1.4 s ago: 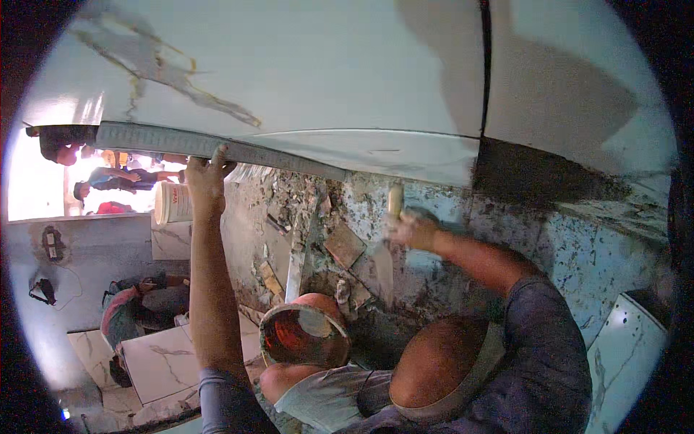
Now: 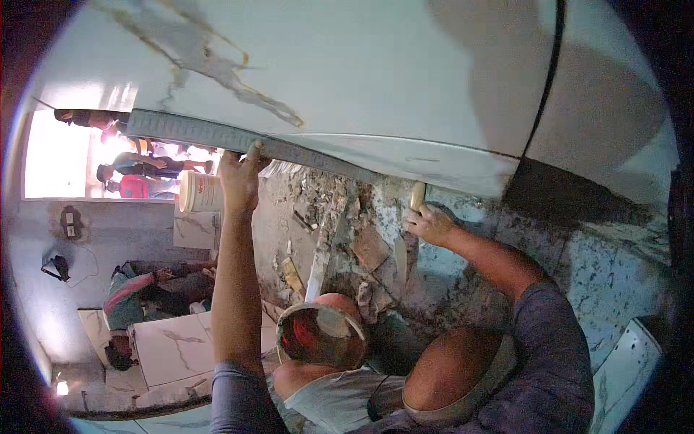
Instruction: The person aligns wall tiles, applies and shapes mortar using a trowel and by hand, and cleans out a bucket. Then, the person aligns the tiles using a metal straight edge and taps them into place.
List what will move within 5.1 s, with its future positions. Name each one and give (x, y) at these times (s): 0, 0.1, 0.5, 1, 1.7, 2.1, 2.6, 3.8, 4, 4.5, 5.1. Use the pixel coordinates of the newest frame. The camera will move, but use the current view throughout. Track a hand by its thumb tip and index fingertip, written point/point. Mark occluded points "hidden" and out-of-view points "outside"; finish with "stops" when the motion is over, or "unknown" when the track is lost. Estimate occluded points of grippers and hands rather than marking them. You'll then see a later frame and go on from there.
metal straight edge: (260, 146) (262, 147) (259, 145) (255, 147) (232, 148) (207, 144) (218, 144) (312, 226) (328, 242) (319, 244) (319, 244)
wooden-handled trowel: (408, 231) (406, 231) (409, 233) (402, 235) (409, 252) (411, 250) (409, 250) (498, 274) (515, 272) (496, 264) (472, 251)
left hand: (260, 143)/(255, 138) (260, 143)/(254, 137) (260, 144)/(255, 139) (260, 144)/(256, 140) (257, 139)/(253, 139) (241, 134)/(237, 138) (241, 135)/(234, 132) (308, 191)/(301, 192) (320, 190)/(306, 193) (259, 121)/(269, 119) (262, 118)/(271, 123)
right hand: (414, 228)/(412, 224) (413, 227)/(409, 224) (417, 232)/(413, 227) (412, 233)/(404, 230) (420, 248)/(409, 241) (422, 245)/(413, 239) (421, 245)/(412, 240) (505, 298)/(507, 285) (519, 301)/(526, 284) (499, 289)/(513, 282) (474, 263)/(485, 265)

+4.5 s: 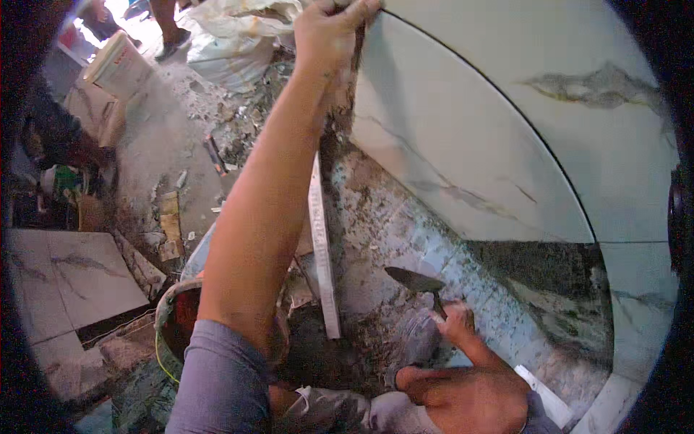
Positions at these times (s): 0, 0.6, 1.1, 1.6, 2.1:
wooden-handled trowel: (433, 291) (432, 274) (400, 240) (393, 244) (393, 244)
left hand: outside/(369, 8) outside/(376, 13) (327, 104)/(330, 113) (341, 134)/(343, 139) (340, 132)/(344, 137)
right hand: (432, 315)/(444, 312) (434, 287)/(439, 291) (390, 247)/(396, 251) stops

